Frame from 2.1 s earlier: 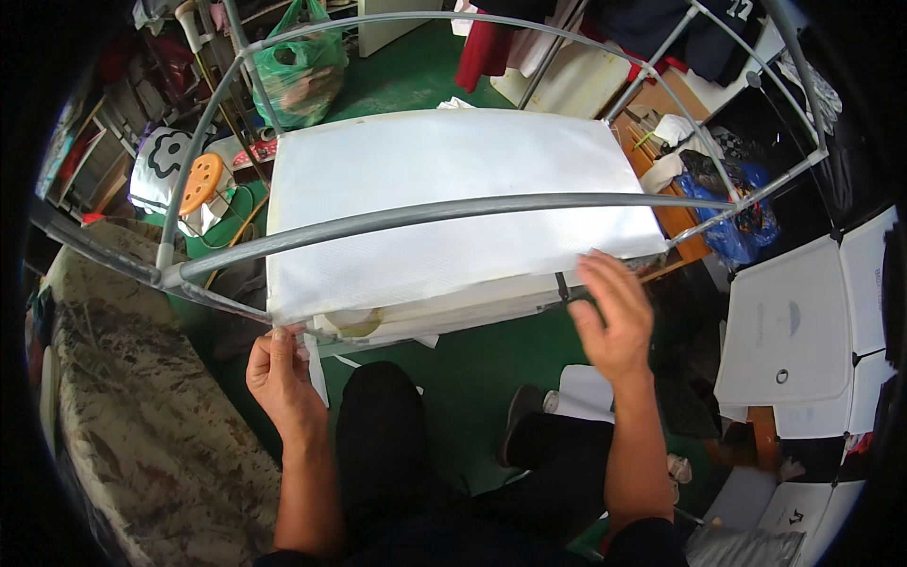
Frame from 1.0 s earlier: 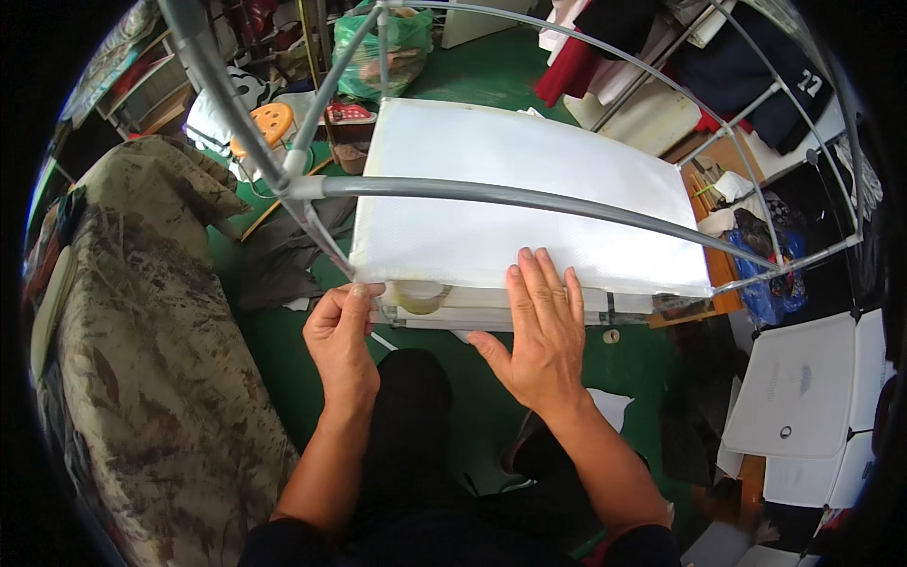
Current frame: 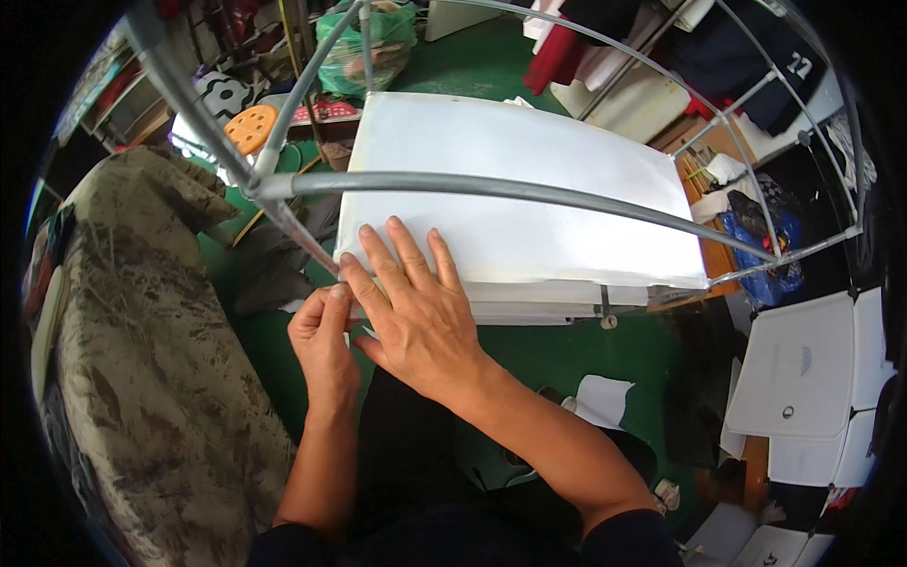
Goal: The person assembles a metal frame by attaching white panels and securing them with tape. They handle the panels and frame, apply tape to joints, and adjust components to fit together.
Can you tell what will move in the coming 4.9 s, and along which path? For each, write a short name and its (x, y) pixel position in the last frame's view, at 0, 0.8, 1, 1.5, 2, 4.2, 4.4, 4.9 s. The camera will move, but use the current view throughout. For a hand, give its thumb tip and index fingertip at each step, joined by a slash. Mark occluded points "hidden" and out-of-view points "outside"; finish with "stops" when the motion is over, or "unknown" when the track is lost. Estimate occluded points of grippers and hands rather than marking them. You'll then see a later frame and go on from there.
black utility knife: (605, 301) (605, 301) (605, 301) (605, 301) (605, 301) (605, 304) (609, 307) (625, 308)
strip of clear tape: (524, 286) (506, 289) (509, 283) (522, 280) (522, 280) hidden hidden hidden
left hand: (338, 290)/(355, 301) (334, 293)/(351, 310) (323, 294)/(338, 316) (322, 326)/(330, 338) (429, 312)/(408, 272) (688, 293)/(694, 290) stops
right hand: (365, 323)/(359, 256) (519, 333)/(561, 262) (530, 334)/(571, 263) (614, 315)/(664, 267) (652, 310)/(698, 281) (578, 303)/(586, 309) (576, 302)/(577, 308) (599, 305)/(594, 316)

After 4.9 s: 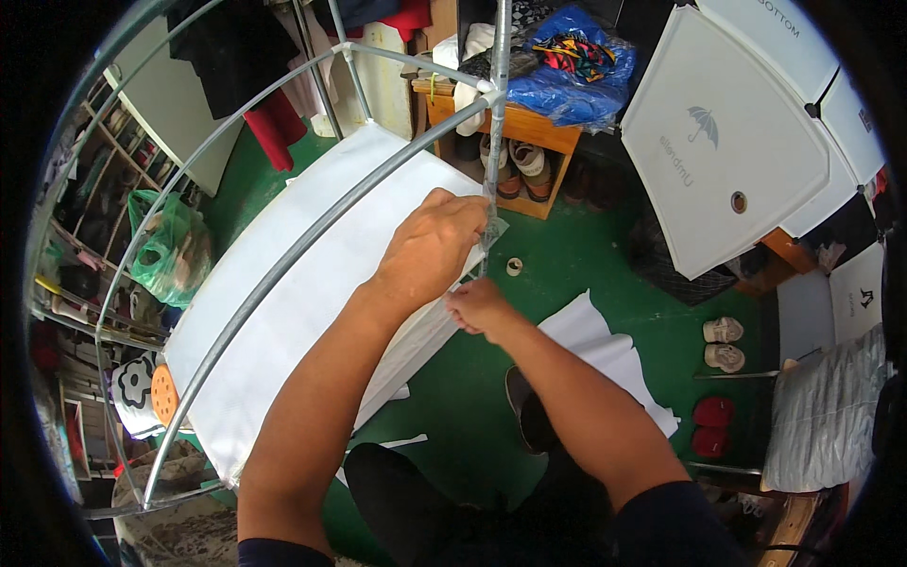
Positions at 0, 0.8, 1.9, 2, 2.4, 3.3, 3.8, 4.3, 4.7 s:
black utility knife: (453, 288) (492, 218) (521, 211) (523, 212) (527, 209) (520, 212) (536, 205) (536, 202) (550, 185)
left hand: (470, 234)/(470, 229) (463, 261)/(462, 248) (477, 258)/(471, 238) (479, 257)/(473, 236) (485, 254)/(483, 218) (487, 260)/(482, 208) (491, 264)/(480, 221) (483, 236)/(490, 198) (487, 225)/(489, 197)
right hand: (444, 298)/(451, 310) (524, 224)/(519, 233) (552, 217)/(546, 227) (556, 217)/(548, 228) (554, 216)/(550, 224) (542, 217)/(539, 226) (560, 213)/(559, 223) (562, 211)/(563, 222) (566, 202)/(563, 207)

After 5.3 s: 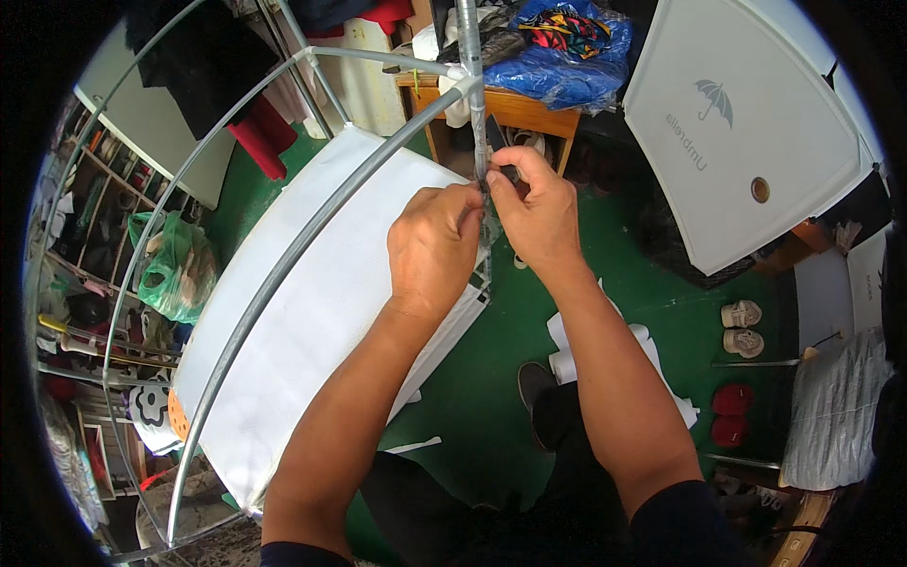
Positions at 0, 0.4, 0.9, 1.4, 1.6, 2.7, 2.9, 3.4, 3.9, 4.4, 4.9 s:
black utility knife: (507, 167) (503, 153) (505, 165) (506, 166) (507, 163) (568, 246) (569, 347) (516, 541) hidden hidden hidden
left hand: (472, 210)/(473, 200) (488, 238)/(485, 214) (498, 243)/(487, 222) (477, 213)/(465, 198) (478, 202)/(463, 186) (480, 305)/(469, 246) (489, 541)/(475, 494) unknown
right hand: (496, 176)/(501, 161) (492, 177)/(498, 158) (494, 179)/(500, 160) (499, 180)/(500, 156) (506, 177)/(505, 153) (555, 253)/(562, 240) (561, 366)/(561, 361) outside unknown

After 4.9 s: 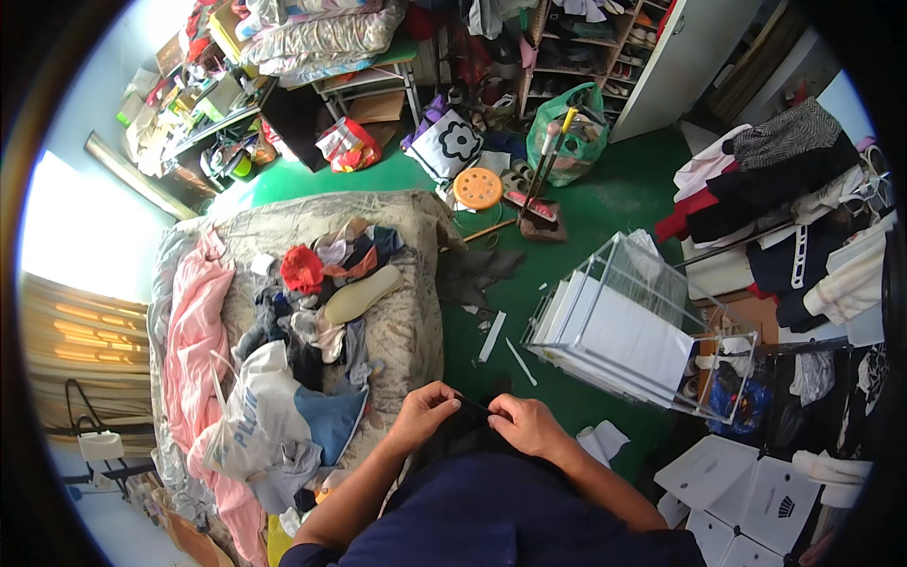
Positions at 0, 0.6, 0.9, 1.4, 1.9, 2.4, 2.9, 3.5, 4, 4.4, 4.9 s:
black utility knife: (475, 405) (493, 282) (517, 224) (557, 146) (518, 77) (435, 68) (406, 94) hidden hidden hidden hidden
left hand: (458, 403)/(457, 404) (474, 289)/(473, 290) (476, 235)/(474, 237) (471, 171)/(467, 174) (419, 121)/(415, 126) (352, 122)/(349, 127) (267, 127)/(261, 129) (211, 101)/(205, 88) (209, 103)/(211, 86) (193, 88)/(200, 91) (187, 94)/(196, 97)
right hand: (493, 419)/(496, 413) (510, 292)/(514, 290) (534, 234)/(538, 234) (572, 151)/(575, 152) (534, 75)/(537, 74) (439, 64)/(444, 64) (414, 91)/(415, 93) (368, 94)/(368, 96) (358, 137)/(363, 136) (329, 115)/(328, 119) (320, 118)/(321, 120)

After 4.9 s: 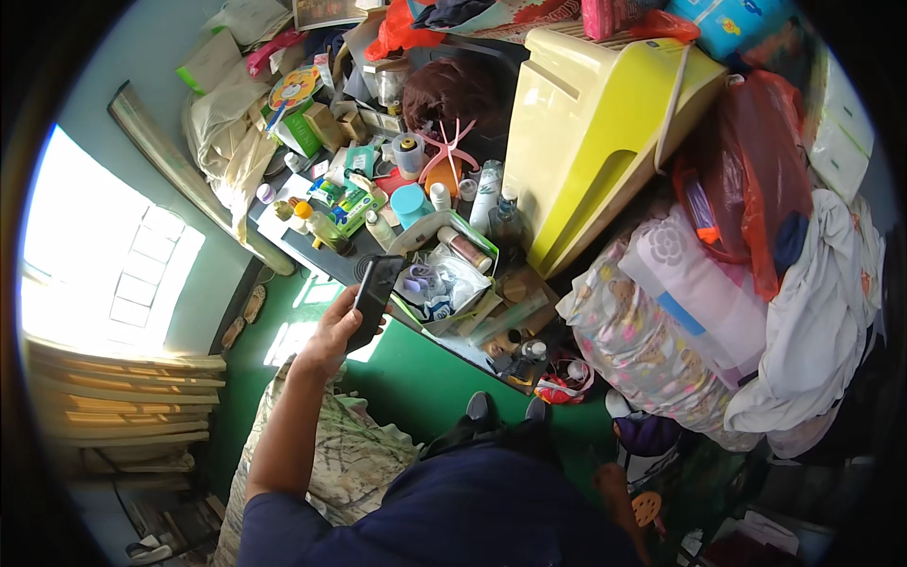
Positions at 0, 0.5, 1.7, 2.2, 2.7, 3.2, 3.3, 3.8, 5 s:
black utility knife: hidden (587, 470) (584, 479) (595, 462) (602, 434) (613, 437) (619, 441) (620, 482) hidden
black smartphone: (373, 301) (423, 306) (416, 395) (386, 411) (375, 489) (395, 517) (398, 512) (458, 483) (453, 256)
left hand: (359, 312)/(379, 291) (411, 344)/(412, 296) (399, 394)/(420, 385) (376, 405)/(387, 407) (365, 485)/(375, 485) (381, 521)/(395, 506) (385, 517)/(396, 500) (446, 495)/(448, 461) (441, 249)/(443, 250)
right hand: (598, 473)/(597, 477) (590, 486)/(589, 488) (590, 493)/(588, 493) (600, 476)/(599, 477) (609, 440)/(608, 442) (623, 443)/(622, 443) (627, 447)/(627, 448) (626, 491)/(625, 491) (552, 540)/(550, 540)

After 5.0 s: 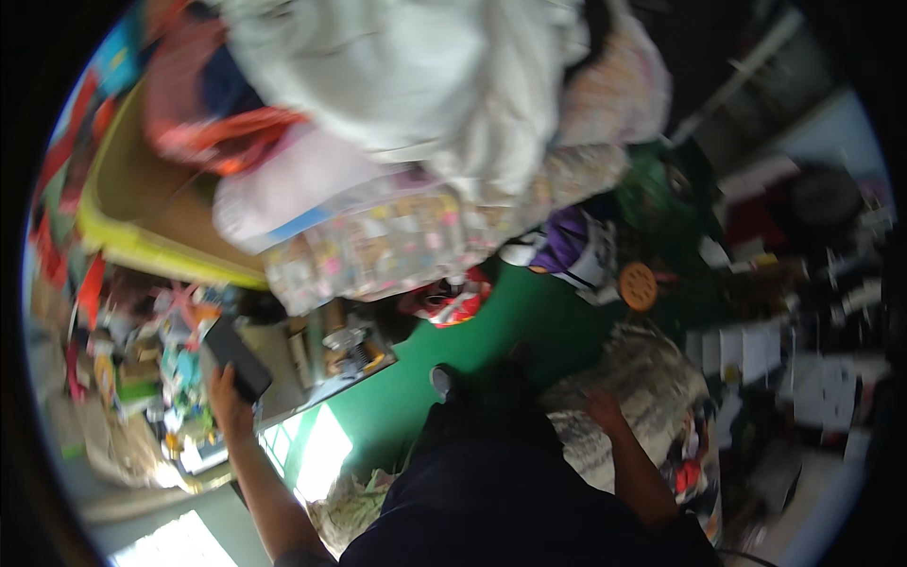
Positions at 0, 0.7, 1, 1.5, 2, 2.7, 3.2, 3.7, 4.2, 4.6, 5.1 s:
black utility knife: hidden (600, 390) (626, 382) (666, 381) (688, 396) (723, 400) (735, 400) (750, 405) (735, 454) (699, 491) (739, 468)
metal rack with white shelves: (744, 354) (744, 354) (744, 354) (744, 354) (744, 354) (744, 354) (744, 354) (744, 349) (745, 330) (757, 320) (758, 329)
left hand: (229, 365)/(231, 364) (213, 326)/(202, 319) (500, 314)/(500, 307) (618, 263)/(618, 259) (697, 247)/(698, 245) (776, 309)/(779, 309) (798, 331)/(803, 325) (791, 324)/(789, 321) (788, 302)/(787, 300) (793, 309)/(798, 304) (785, 360)/(795, 345)
right hand: (586, 404)/(585, 405) (607, 399)/(605, 401) (629, 396)/(628, 397) (664, 395)/(661, 397) (684, 403)/(683, 402) (720, 401)/(718, 402) (735, 397)/(733, 398) (750, 403)/(749, 404) (735, 449)/(733, 451) (698, 494)/(697, 493) (737, 475)/(737, 472)

